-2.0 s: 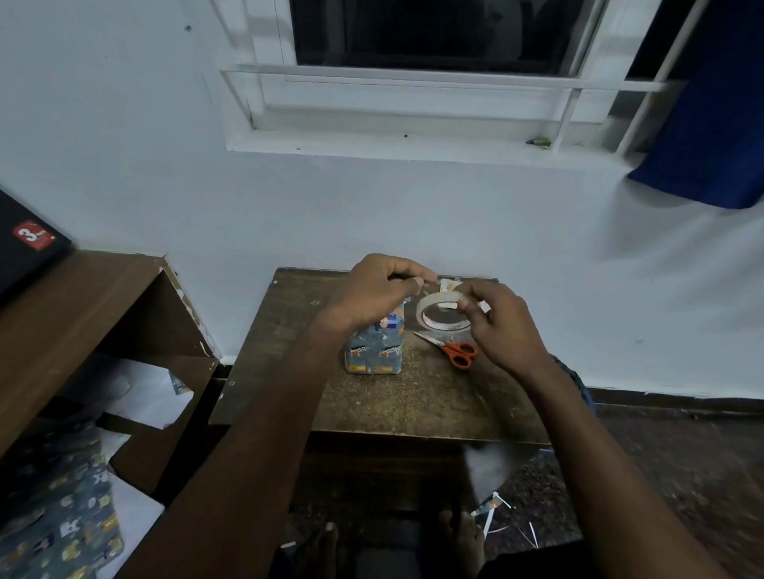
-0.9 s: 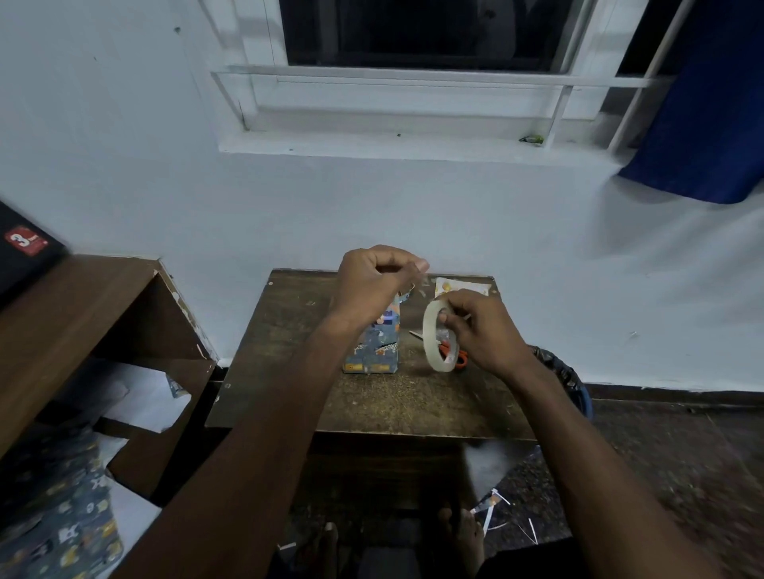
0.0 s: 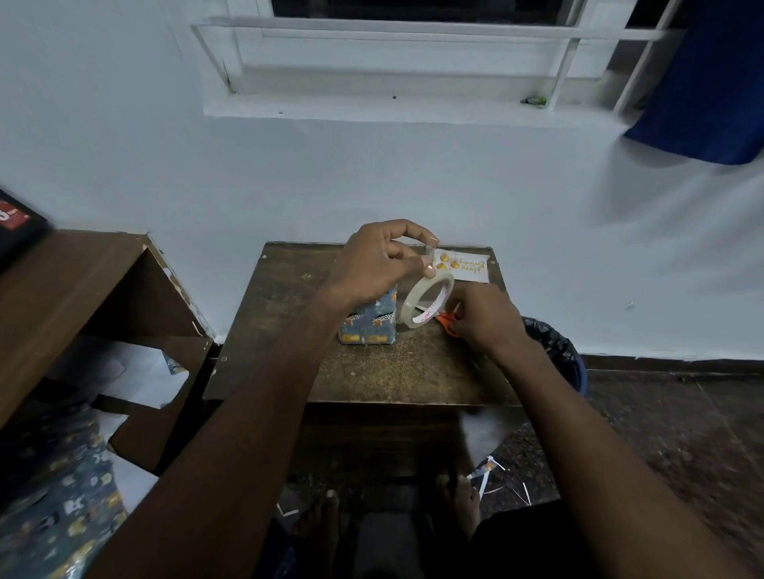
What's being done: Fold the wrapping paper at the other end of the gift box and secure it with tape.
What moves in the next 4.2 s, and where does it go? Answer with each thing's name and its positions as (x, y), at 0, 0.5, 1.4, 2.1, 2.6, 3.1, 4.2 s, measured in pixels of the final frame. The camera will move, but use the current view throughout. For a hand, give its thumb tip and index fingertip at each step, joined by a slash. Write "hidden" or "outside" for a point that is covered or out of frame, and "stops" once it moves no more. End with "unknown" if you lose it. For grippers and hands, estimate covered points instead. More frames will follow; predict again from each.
roll of clear tape: (427, 300) (430, 302) (425, 302) (418, 302) (414, 308) (418, 300) (409, 309)
orange-handled scissors: (444, 319) (465, 289) (458, 278) (466, 277) (444, 314) stops
left hand: (427, 262)/(431, 246) (405, 249)/(430, 241) (411, 250)/(441, 242) (427, 269)/(429, 221) (432, 274)/(430, 226) (437, 262)/(421, 215) (335, 185)/(369, 177)
right hand: (448, 318)/(449, 310) (478, 309)/(467, 293) (467, 301)/(453, 278) (474, 293)/(462, 273) (455, 308)/(449, 284) (434, 285)/(429, 280) (373, 299)/(371, 257)

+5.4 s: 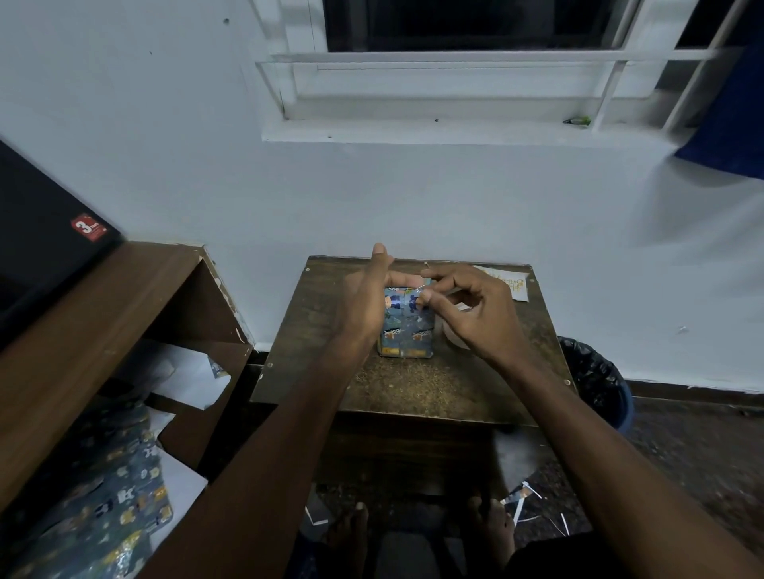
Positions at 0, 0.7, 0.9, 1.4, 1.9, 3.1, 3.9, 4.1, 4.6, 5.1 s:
gift box in blue patterned paper: (407, 321) (412, 325) (416, 322) (419, 333) stops
roll of clear tape: (455, 332) (455, 332) (455, 332) (455, 332) (477, 309) (503, 309) (483, 327) (475, 330) (496, 330) (507, 316)
orange-handled scissors: (496, 333) (496, 333) (496, 333) (496, 333) (496, 333) (496, 333) (496, 333) (494, 337) (512, 316) (515, 308)
left hand: (380, 248)/(417, 282) (417, 281)/(415, 264) (411, 272)/(416, 262) (422, 256)/(450, 242) (418, 249)/(437, 235) (474, 258)/(473, 259) (469, 285)/(471, 265) (461, 283)/(470, 267) (447, 290)/(478, 269) (456, 290)/(482, 264)
right hand: (423, 295)/(430, 297) (427, 292)/(432, 300) (435, 286)/(433, 291) (474, 312)/(467, 309) (475, 326)/(479, 326) (475, 294)/(463, 290) (479, 324)/(476, 297) (493, 340)/(491, 328) (514, 331)/(502, 316) (511, 338)/(502, 312)

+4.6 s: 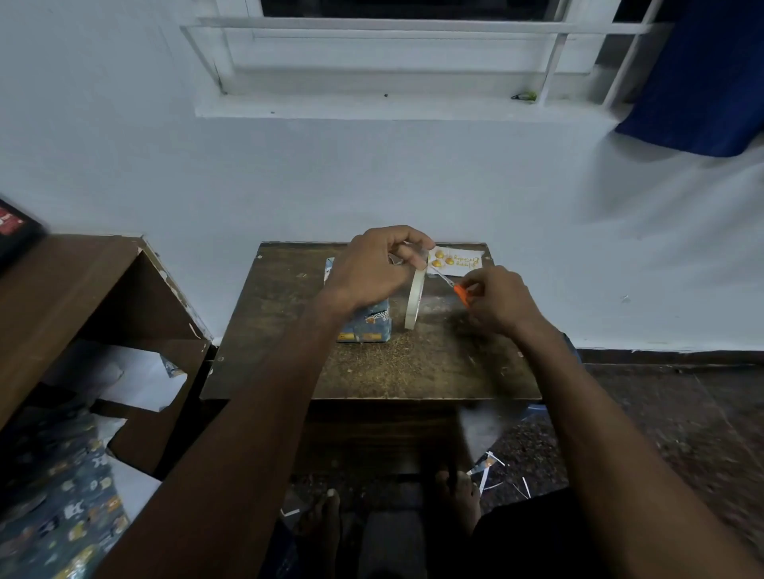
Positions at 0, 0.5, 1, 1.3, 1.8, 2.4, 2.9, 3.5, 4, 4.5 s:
gift box in blue patterned paper: (366, 320) (366, 320) (366, 320) (366, 320) (366, 320) (366, 320) (366, 320) (366, 320) (366, 320) (352, 286)
roll of clear tape: (415, 298) (419, 292) (416, 295) (416, 296) (404, 308) (407, 312) (406, 299) (422, 283) (412, 305) (400, 307)
orange-handled scissors: (458, 290) (460, 278) (448, 271) (447, 271) (447, 290) (444, 311) stops
left hand: (401, 269)/(431, 247) (409, 269)/(433, 242) (402, 279)/(434, 246) (402, 278)/(434, 244) (418, 280)/(413, 224) (421, 283)/(416, 225) (418, 257)/(398, 204) (388, 204)/(354, 177) (363, 190)/(364, 175) (332, 186)/(355, 179)
right hand: (470, 307)/(458, 293) (466, 315)/(457, 289) (461, 298)/(447, 271) (458, 294)/(446, 273) (458, 300)/(453, 289) (431, 310)/(425, 273) (422, 284)/(420, 291) (440, 292)/(437, 280) (395, 304)/(409, 272) (360, 302)/(374, 257)

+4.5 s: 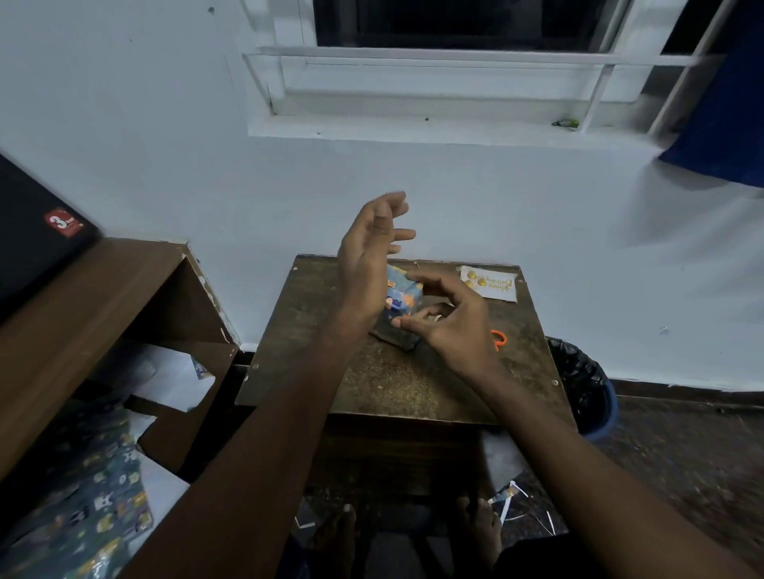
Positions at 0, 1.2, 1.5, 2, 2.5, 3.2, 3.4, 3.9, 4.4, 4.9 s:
gift box in blue patterned paper: (400, 308) (408, 312) (410, 315) (409, 308) (404, 315) (404, 335) stops
roll of clear tape: (437, 318) (437, 318) (437, 318) (437, 318) (437, 318) (456, 321) (455, 307) (482, 299) (468, 309) (474, 325)
left hand: (379, 208)/(399, 201) (391, 242)/(425, 268) (421, 282)/(421, 273) (412, 270)/(397, 249) (374, 267)/(388, 247) (414, 268)/(442, 249) (414, 281)/(457, 263) (475, 272)/(466, 284) (470, 270)/(470, 267) (460, 256)/(461, 263)
right hand: (395, 321)/(411, 277) (424, 287)/(424, 283) (421, 289)/(425, 283) (420, 293)/(425, 289) (407, 311)/(422, 271) (454, 342)/(462, 333) (467, 313)/(473, 311) (474, 305)/(472, 297) (473, 308)/(474, 300) (470, 306)/(463, 312)

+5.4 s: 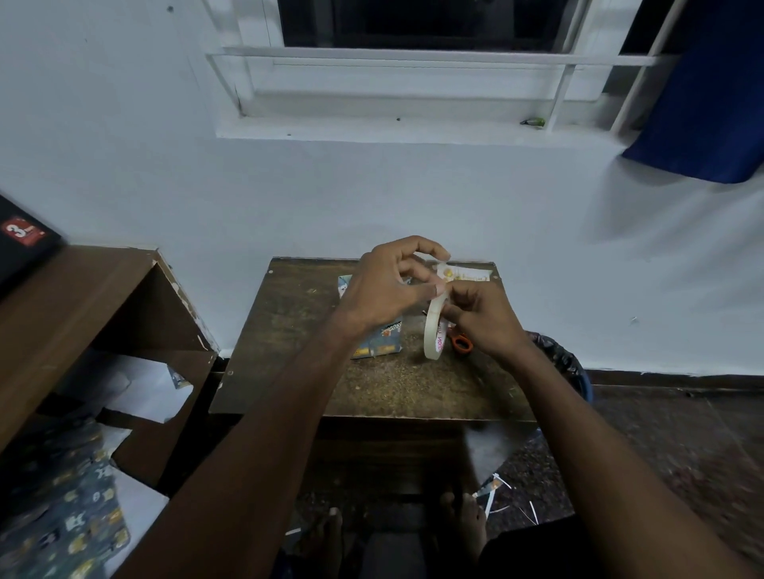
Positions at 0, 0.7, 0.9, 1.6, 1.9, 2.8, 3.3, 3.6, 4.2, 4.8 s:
gift box in blue patterned paper: (380, 334) (380, 334) (380, 334) (380, 334) (380, 334) (380, 334) (380, 334) (380, 334) (380, 334) (372, 316)
roll of clear tape: (436, 327) (423, 322) (425, 322) (427, 323) (428, 322) (417, 328) (416, 331) (421, 326) (444, 300) (416, 312)
orange-handled scissors: (458, 339) (458, 333) (469, 315) (466, 307) (463, 303) (462, 326) (456, 333) stops
left hand: (443, 288)/(443, 260) (420, 284)/(439, 263) (416, 286)/(439, 262) (414, 294)/(443, 264) (416, 292)/(443, 263) (432, 293)/(425, 241) (435, 298)/(428, 240) (438, 285)/(419, 223) (425, 249)/(405, 212) (339, 202)/(362, 206)
right hand: (440, 304)/(432, 306) (462, 329)/(466, 318) (485, 338)/(470, 315) (473, 327)/(460, 300) (468, 319)/(458, 298) (465, 328)/(462, 318) (429, 308)/(417, 301) (433, 303)/(423, 303) (449, 307)/(447, 290) (373, 313)/(381, 268)

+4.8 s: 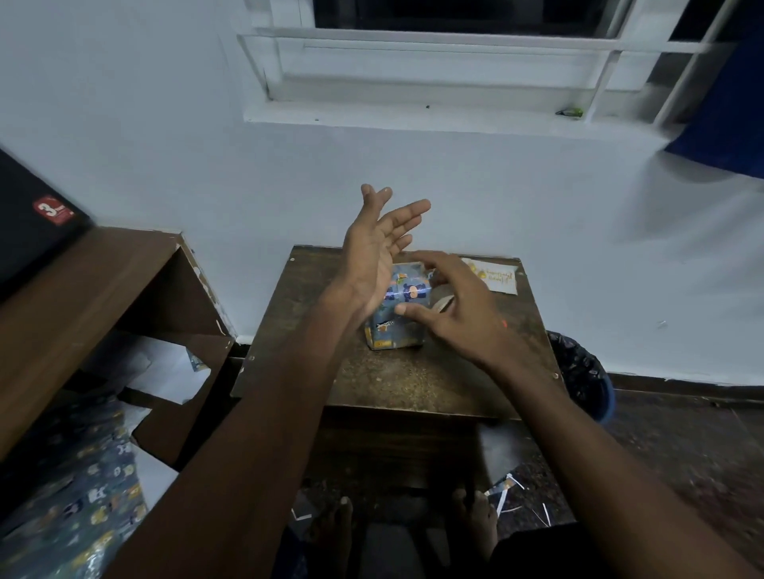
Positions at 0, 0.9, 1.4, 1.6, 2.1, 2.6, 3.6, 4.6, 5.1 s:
gift box in blue patterned paper: (399, 307) (398, 305) (394, 307) (395, 307) (395, 310) (400, 301) (389, 282) (384, 288) (388, 290)
left hand: (369, 189)/(390, 194) (385, 272)/(355, 230) (365, 279)/(390, 270) (363, 281)/(391, 271) (390, 272)/(393, 267) (376, 263)/(390, 264) (399, 287)/(387, 246) (378, 260)/(384, 243) (373, 275)/(382, 252)
right hand: (399, 304)/(408, 259) (403, 300)/(405, 267) (403, 305)/(402, 285) (400, 297)/(403, 287) (396, 290)/(408, 295) (387, 313)/(410, 270) (432, 266)/(424, 262) (401, 292)/(413, 266) (399, 300)/(418, 268)

